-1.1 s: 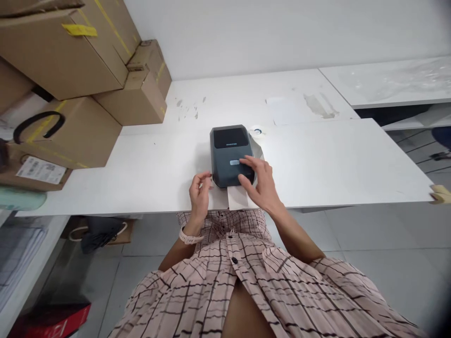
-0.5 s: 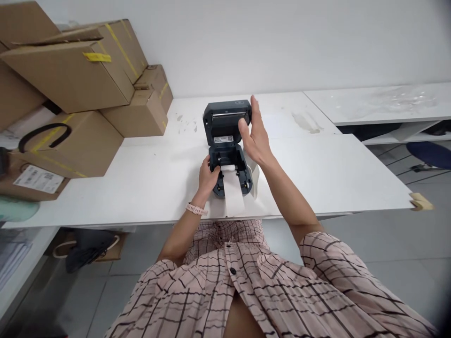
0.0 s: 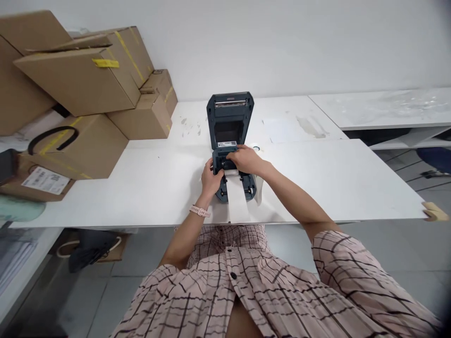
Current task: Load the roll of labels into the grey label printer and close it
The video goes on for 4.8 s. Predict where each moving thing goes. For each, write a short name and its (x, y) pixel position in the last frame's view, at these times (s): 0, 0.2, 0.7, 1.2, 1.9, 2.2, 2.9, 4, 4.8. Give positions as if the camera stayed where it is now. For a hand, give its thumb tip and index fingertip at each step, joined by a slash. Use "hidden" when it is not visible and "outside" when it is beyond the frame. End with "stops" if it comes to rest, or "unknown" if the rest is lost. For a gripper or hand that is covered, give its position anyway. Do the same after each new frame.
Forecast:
thin, nearly used-up label roll: (231, 173) (230, 174) (233, 174) (296, 165) (281, 161) stops
thick white label roll: (255, 150) (255, 150) (255, 150) (255, 150) (255, 150) (255, 151) (230, 165) stops
left hand: (221, 170)/(214, 158) (221, 171)/(211, 158) (219, 170)/(209, 157) (220, 169)/(210, 159) (220, 167)/(209, 157) (218, 169)/(209, 157) (217, 171)/(208, 158) (219, 168)/(214, 162) (228, 197)/(212, 181)
right hand: (231, 158)/(227, 158) (230, 170)/(230, 174) (236, 175)/(223, 169) (296, 173)/(291, 165) (272, 158)/(266, 143) (256, 159)/(254, 148) (231, 175)/(225, 161) (229, 207)/(224, 190) (265, 131)/(246, 123)

